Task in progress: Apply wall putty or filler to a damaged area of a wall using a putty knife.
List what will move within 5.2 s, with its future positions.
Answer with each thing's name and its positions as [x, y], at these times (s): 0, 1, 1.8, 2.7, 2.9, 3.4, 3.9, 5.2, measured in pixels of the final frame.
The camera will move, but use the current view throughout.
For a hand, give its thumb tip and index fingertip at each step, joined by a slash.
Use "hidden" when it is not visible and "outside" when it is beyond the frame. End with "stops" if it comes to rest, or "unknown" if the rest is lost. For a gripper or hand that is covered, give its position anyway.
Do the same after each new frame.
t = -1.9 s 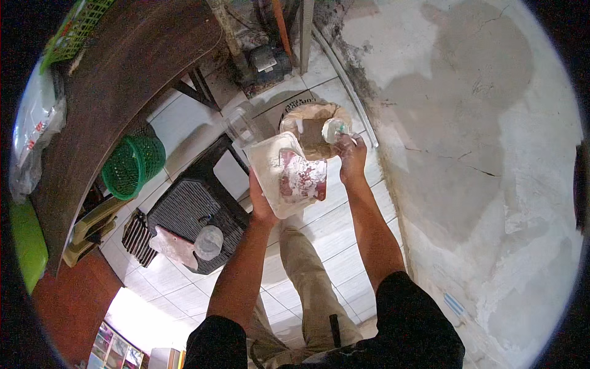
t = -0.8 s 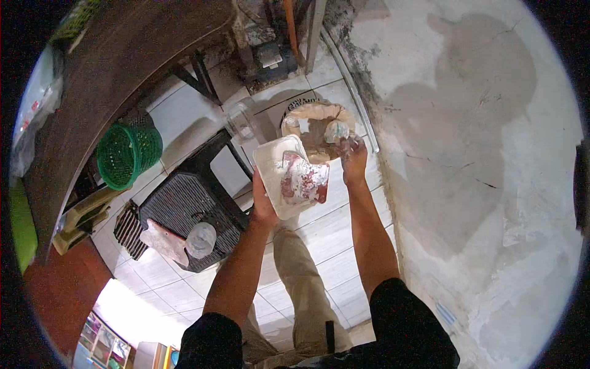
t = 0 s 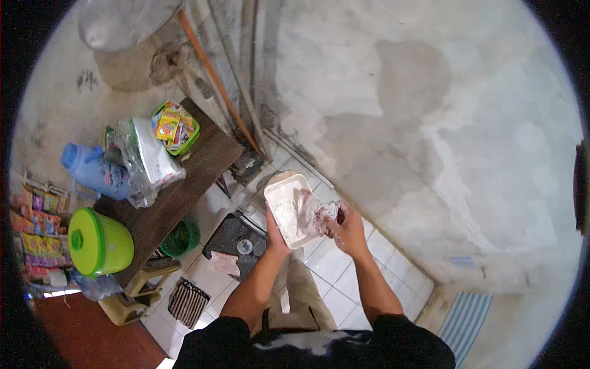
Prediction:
white plastic putty tray: [293, 211] [400, 290] [429, 302] [438, 310] [439, 311] [440, 313] [442, 304] [443, 312]
red putty-covered scraper: [324, 216] [429, 290] [454, 311] [439, 329] [437, 335] [462, 314] [451, 329] [463, 323]
left hand: [268, 203]/[292, 192] [405, 267]/[422, 274] [432, 286]/[445, 289] [438, 297]/[447, 302] [442, 296]/[450, 301] [444, 295]/[454, 301] [444, 288]/[455, 291] [446, 299]/[457, 300]
right hand: [327, 218]/[331, 217] [423, 304]/[433, 298] [450, 321]/[454, 313] [440, 336]/[443, 328] [440, 338]/[441, 334] [456, 325]/[460, 318] [451, 333]/[452, 329] [466, 323]/[466, 320]

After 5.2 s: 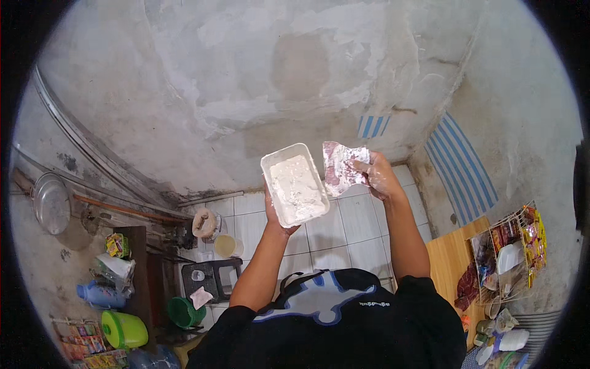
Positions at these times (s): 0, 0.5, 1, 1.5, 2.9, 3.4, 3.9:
white plastic putty tray: [295, 185] [288, 173] [284, 171] [287, 175] [286, 137] [279, 121] [273, 121]
red putty-covered scraper: [345, 167] [326, 198] [335, 183] [323, 166] [292, 129] [295, 114] [286, 111]
left hand: [268, 176]/[296, 163] [261, 167]/[285, 154] [254, 167]/[279, 152] [259, 169]/[284, 154] [261, 127]/[286, 120] [256, 115]/[277, 107] [248, 117]/[270, 108]
right hand: [348, 163]/[345, 162] [339, 204]/[330, 197] [341, 194]/[337, 185] [333, 166]/[334, 165] [304, 135]/[297, 126] [302, 121]/[297, 113] [292, 119]/[287, 111]

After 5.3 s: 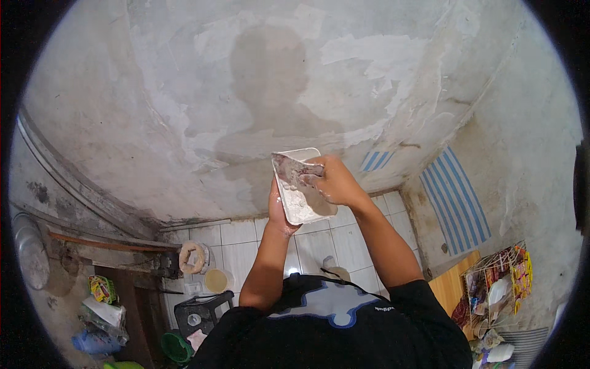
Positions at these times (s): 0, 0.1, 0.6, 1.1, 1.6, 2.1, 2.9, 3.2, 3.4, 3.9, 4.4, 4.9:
white plastic putty tray: [302, 188] [301, 188] [292, 182] [278, 186] [284, 188] [290, 193] [299, 192] [290, 191] [294, 193] [290, 191] [292, 196] [295, 190]
red putty-covered scraper: [296, 170] [295, 177] [319, 173] [304, 193] [294, 180] [284, 175] [302, 180] [294, 205] [312, 203] [314, 194] [316, 203] [314, 185]
left hand: [278, 174]/[299, 165] [277, 174]/[299, 166] [270, 177]/[291, 164] [255, 187]/[275, 169] [257, 185]/[278, 170] [268, 185]/[290, 171] [270, 183]/[294, 171] [264, 185]/[288, 173] [269, 182]/[293, 170] [262, 183]/[284, 170] [269, 187]/[292, 175] [271, 182]/[293, 169]
right hand: [307, 178]/[304, 171] [309, 184]/[304, 177] [329, 185]/[325, 178] [320, 195]/[315, 188] [315, 188]/[306, 180] [302, 187]/[293, 176] [319, 187]/[304, 177] [316, 206]/[297, 196] [324, 210]/[305, 201] [327, 206]/[321, 199] [317, 214]/[318, 214] [319, 194]/[320, 188]

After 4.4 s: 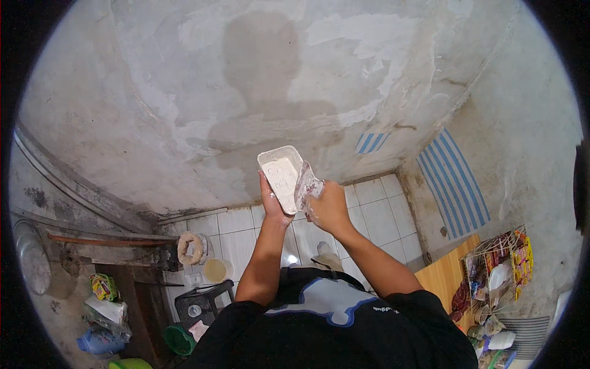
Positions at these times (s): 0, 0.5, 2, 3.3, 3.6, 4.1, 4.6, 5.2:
white plastic putty tray: [284, 179] [286, 173] [265, 168] [277, 160] [280, 164] [264, 177] [273, 181] [270, 178]
red putty-covered scraper: [307, 185] [304, 167] [276, 170] [279, 169] [296, 169] [268, 194] [261, 154] [271, 157]
left hand: [260, 171]/[282, 159] [262, 166]/[284, 152] [243, 160]/[263, 148] [252, 161]/[275, 146] [255, 160]/[278, 145] [238, 174]/[259, 158] [243, 172]/[266, 158] [239, 172]/[260, 155]
right hand: [309, 197]/[310, 197] [310, 176]/[311, 169] [291, 184]/[284, 176] [296, 171]/[280, 159] [315, 170]/[297, 163] [289, 191]/[270, 184] [275, 164]/[272, 158] [286, 169]/[283, 162]

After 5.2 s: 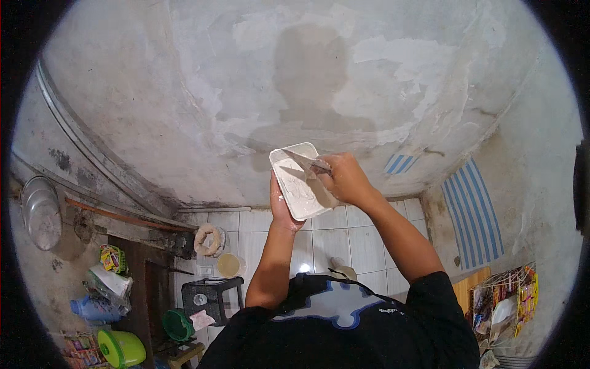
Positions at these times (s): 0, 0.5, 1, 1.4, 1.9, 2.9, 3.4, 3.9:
white plastic putty tray: [302, 182] [293, 180] [287, 181] [288, 180] [287, 181] [304, 181] [294, 179] [291, 179]
red putty-covered scraper: [307, 162] [302, 179] [302, 180] [294, 179] [295, 176] [297, 151] [297, 173] [300, 182]
left hand: [275, 172]/[296, 159] [273, 173]/[293, 160] [265, 174]/[285, 160] [265, 173]/[284, 160] [262, 174]/[282, 160] [275, 170]/[296, 158] [270, 172]/[293, 161] [269, 172]/[290, 160]
right hand: [320, 176]/[317, 169] [309, 188]/[314, 186] [313, 184]/[310, 178] [308, 184]/[302, 179] [307, 182]/[303, 176] [311, 165]/[303, 157] [311, 186]/[302, 178] [313, 194]/[306, 185]

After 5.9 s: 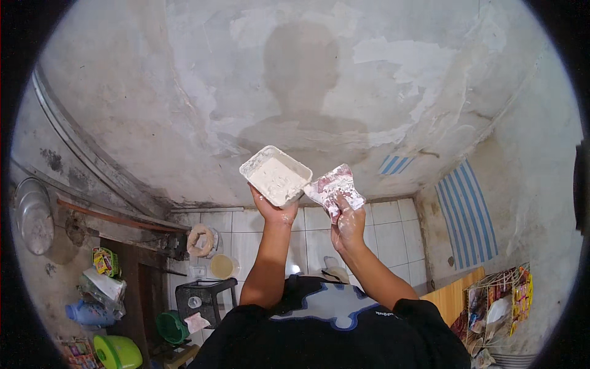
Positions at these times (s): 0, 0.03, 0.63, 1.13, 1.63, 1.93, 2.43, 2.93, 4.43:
white plastic putty tray: [276, 175] [275, 176] [288, 176] [300, 186] [313, 188] [307, 186] [326, 190] hidden [312, 184]
red putty-covered scraper: [334, 190] [334, 191] [334, 172] [323, 174] [328, 169] [321, 185] [343, 171] [333, 171] [331, 172]
left hand: [252, 177]/[266, 160] [253, 177]/[267, 160] [260, 174]/[280, 158] [276, 178]/[298, 166] [285, 176]/[309, 166] [287, 179]/[308, 169] [303, 177]/[327, 169] unknown
right hand: [337, 195]/[337, 188] [338, 195]/[338, 188] [337, 179]/[341, 178] [328, 187]/[327, 185] [338, 180]/[336, 169] [333, 198]/[327, 187] [348, 180]/[350, 171] [340, 178]/[341, 173] [335, 173]/[338, 170]

